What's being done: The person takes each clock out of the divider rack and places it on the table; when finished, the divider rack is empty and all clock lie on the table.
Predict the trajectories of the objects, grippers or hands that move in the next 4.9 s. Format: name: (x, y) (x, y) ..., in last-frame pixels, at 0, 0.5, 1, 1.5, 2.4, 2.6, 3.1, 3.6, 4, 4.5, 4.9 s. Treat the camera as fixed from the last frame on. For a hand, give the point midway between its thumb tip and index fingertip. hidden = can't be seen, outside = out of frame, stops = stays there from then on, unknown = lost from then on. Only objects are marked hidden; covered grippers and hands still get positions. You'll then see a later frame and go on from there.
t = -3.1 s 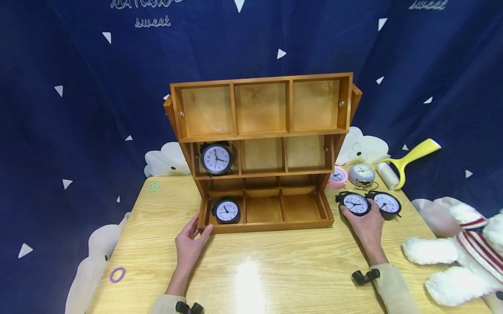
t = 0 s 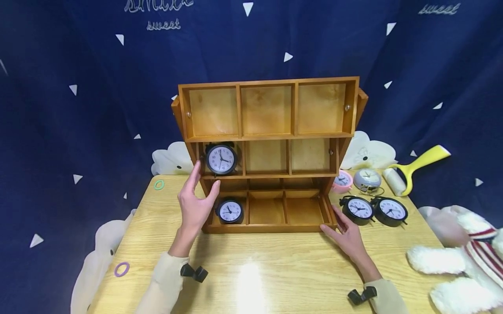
black twin-bell alarm clock: (221, 159) (221, 159) (225, 159) (222, 159) (200, 173) (189, 180) (166, 190) (175, 194) (182, 192) stops
left hand: (211, 172) (222, 161) (226, 161) (226, 161) (202, 177) (191, 184) (167, 194) (176, 197) (185, 195) stops

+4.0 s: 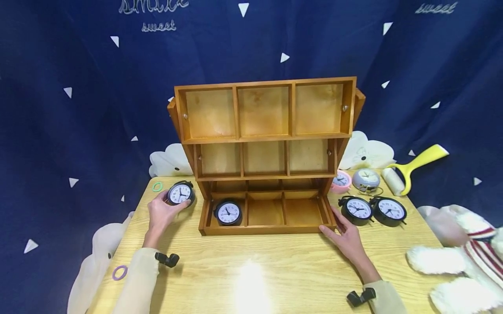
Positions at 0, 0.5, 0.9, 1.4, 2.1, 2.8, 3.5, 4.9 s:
black twin-bell alarm clock: (228, 213) (228, 213) (228, 213) (228, 213) (228, 213) (229, 213) (230, 212) (217, 205)
left hand: (183, 197) (184, 195) (183, 195) (181, 192) (198, 199) (226, 211) (231, 214) (220, 205)

